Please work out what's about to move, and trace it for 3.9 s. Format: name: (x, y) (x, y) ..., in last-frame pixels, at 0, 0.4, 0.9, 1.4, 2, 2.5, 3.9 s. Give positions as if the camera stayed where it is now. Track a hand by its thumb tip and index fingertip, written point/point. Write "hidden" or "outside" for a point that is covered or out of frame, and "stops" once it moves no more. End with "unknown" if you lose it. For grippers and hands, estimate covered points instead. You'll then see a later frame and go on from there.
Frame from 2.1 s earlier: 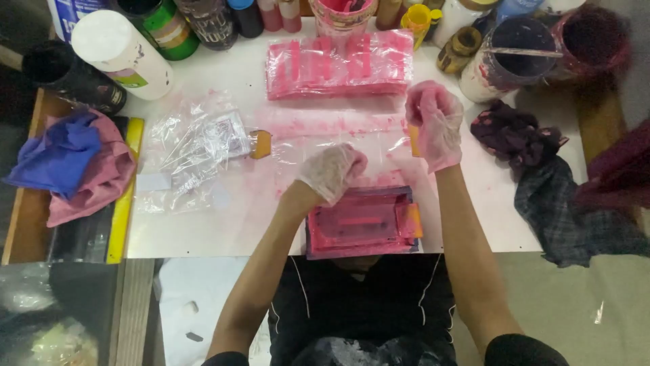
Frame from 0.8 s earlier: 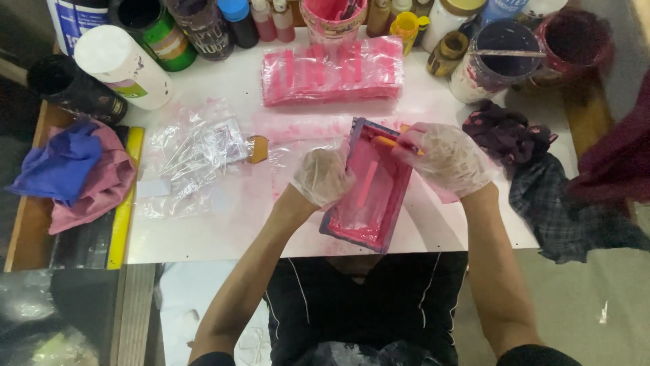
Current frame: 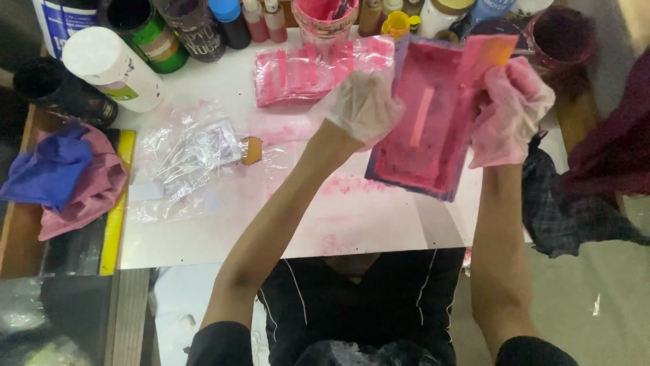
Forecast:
pink ink-stained screen printing frame: (425, 118) (409, 139) (373, 152) (378, 148) stops
small orange squeegee: (490, 53) (443, 86) (391, 113) (394, 110) (390, 110) (391, 112) (370, 110)
left hand: (382, 115)/(374, 100) (381, 133)/(372, 116) (360, 149)/(345, 131) (357, 147)/(346, 142) (356, 148)/(344, 127) (345, 141)/(339, 131) (365, 184)/(353, 116)
right hand: (497, 73)/(495, 100) (454, 84)/(452, 97) (396, 117)/(397, 124) (401, 110)/(400, 114) (399, 110)/(397, 114) (400, 113)/(398, 115) (379, 109)/(378, 102)

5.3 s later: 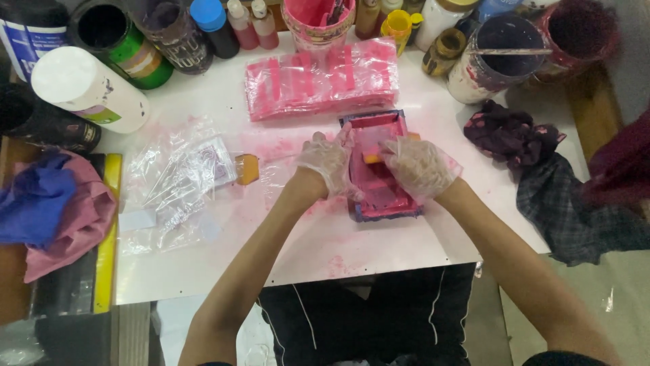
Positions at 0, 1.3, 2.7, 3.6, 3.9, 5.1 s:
small orange squeegee: (376, 159) (391, 190) (380, 187) (378, 171) (382, 195) (384, 180)
right hand: (373, 163)/(377, 154) (395, 195)/(391, 180) (381, 183)/(381, 171) (388, 156)/(390, 151) (387, 171)/(394, 167) (380, 177)/(388, 170)

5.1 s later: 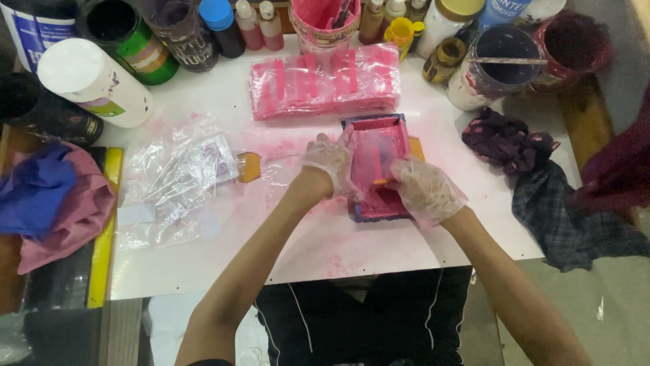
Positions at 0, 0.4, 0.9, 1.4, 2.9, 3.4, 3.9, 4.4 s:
small orange squeegee: (383, 183) (373, 127) (380, 192) (377, 150) (375, 131) (381, 196) (380, 175) (371, 133)
right hand: (379, 180)/(386, 173) (382, 129)/(388, 126) (386, 194)/(391, 188) (384, 151)/(383, 143) (389, 134)/(388, 136) (394, 190)/(394, 184) (383, 177)/(390, 168) (379, 131)/(383, 130)

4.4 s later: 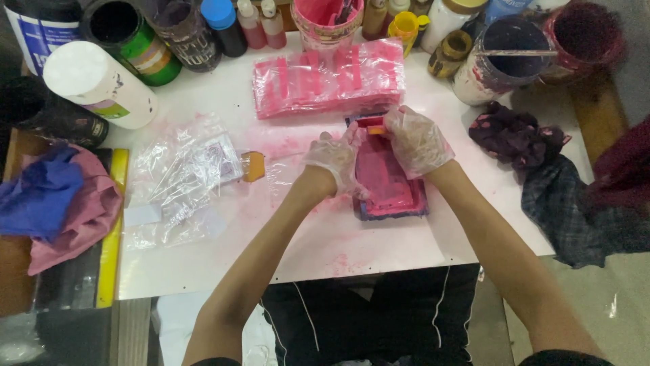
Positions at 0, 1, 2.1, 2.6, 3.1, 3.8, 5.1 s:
pink ink-stained screen printing frame: (387, 167) (388, 167) (389, 169) (389, 169) (388, 168) (443, 145) (349, 171)
small orange squeegee: (377, 129) (376, 122) (376, 116) (381, 118) (381, 118) (439, 91) (343, 121)
left hand: (369, 202)/(359, 134) (369, 203)/(358, 134) (369, 203)/(359, 133) (372, 205)/(355, 134) (329, 190)/(325, 152) (327, 194)/(320, 158) (327, 149)/(312, 134)
right hand: (384, 127)/(388, 127) (386, 121)/(390, 120) (383, 116)/(389, 112) (416, 103)/(415, 103) (405, 152)/(410, 151) (462, 134)/(467, 128) (371, 166)/(376, 161)

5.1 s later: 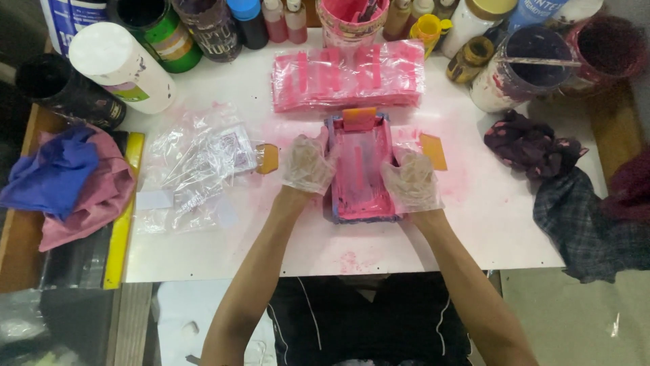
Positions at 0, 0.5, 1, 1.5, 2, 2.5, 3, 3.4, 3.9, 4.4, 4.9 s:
small orange squeegee: (359, 119) (359, 119) (359, 119) (359, 119) (354, 119) (359, 174) (367, 189) (350, 132) (361, 196) (355, 136) (361, 190)
left hand: (341, 145)/(326, 130) (343, 144)/(327, 129) (333, 146)/(321, 130) (335, 189)/(338, 121) (342, 196)/(333, 131) (347, 190)/(337, 131) (346, 195)/(336, 130) (344, 196)/(333, 131) (340, 195)/(333, 134) (338, 193)/(334, 132) (349, 196)/(337, 124)
right hand: (384, 166)/(388, 161) (383, 161)/(388, 160) (391, 152)/(399, 154) (381, 113)/(376, 101) (362, 118)/(367, 113) (364, 173)/(365, 168) (378, 197)/(373, 184) (358, 140)/(358, 136) (368, 192)/(369, 187) (362, 142)/(360, 141) (371, 194)/(370, 185)

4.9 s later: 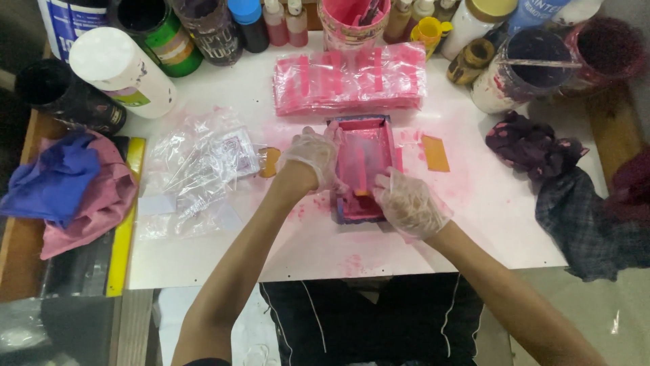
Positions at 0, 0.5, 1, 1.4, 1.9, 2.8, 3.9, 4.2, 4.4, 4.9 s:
small orange squeegee: (364, 192) (354, 137) (364, 191) (353, 132) (365, 206) (368, 204) (363, 189) (352, 132) (353, 144) (362, 185)
left hand: (354, 199)/(339, 126) (346, 197)/(340, 129) (343, 197)/(337, 133) (343, 194)/(339, 131) (345, 195)/(338, 132) (346, 195)/(339, 130) (343, 196)/(336, 132) (338, 191)/(339, 130) (337, 187)/(336, 128) (342, 192)/(338, 131)
right hand: (374, 196)/(373, 187) (362, 153)/(363, 154) (375, 189)/(378, 189) (360, 132)/(360, 138) (384, 208)/(384, 210) (372, 195)/(363, 190) (375, 178)/(375, 182) (350, 122)/(351, 128) (354, 134)/(356, 140) (373, 181)/(376, 186)

